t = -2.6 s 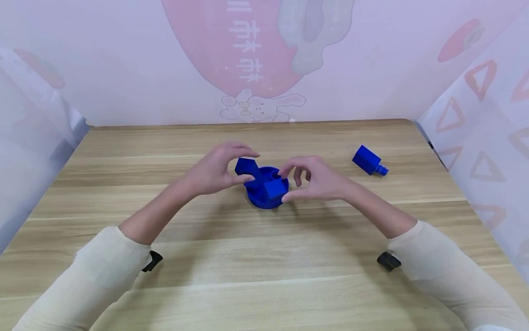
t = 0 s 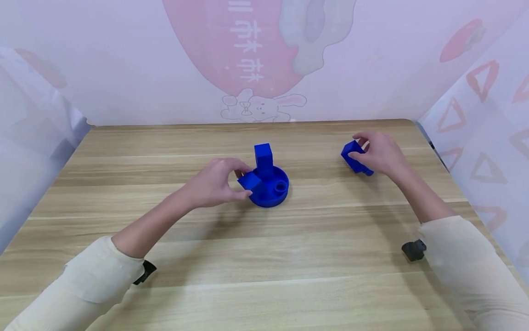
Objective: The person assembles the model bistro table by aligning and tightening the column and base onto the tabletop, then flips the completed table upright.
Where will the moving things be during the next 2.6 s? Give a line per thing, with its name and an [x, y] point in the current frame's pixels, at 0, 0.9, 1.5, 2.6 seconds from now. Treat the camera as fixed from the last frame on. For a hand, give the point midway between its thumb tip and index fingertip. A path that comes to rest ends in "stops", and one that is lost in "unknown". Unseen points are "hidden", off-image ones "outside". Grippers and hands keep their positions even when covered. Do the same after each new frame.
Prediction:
blue square table leg: [356, 157] [292, 172] [283, 178] hidden
right hand: [341, 147] [290, 164] [277, 172] unknown

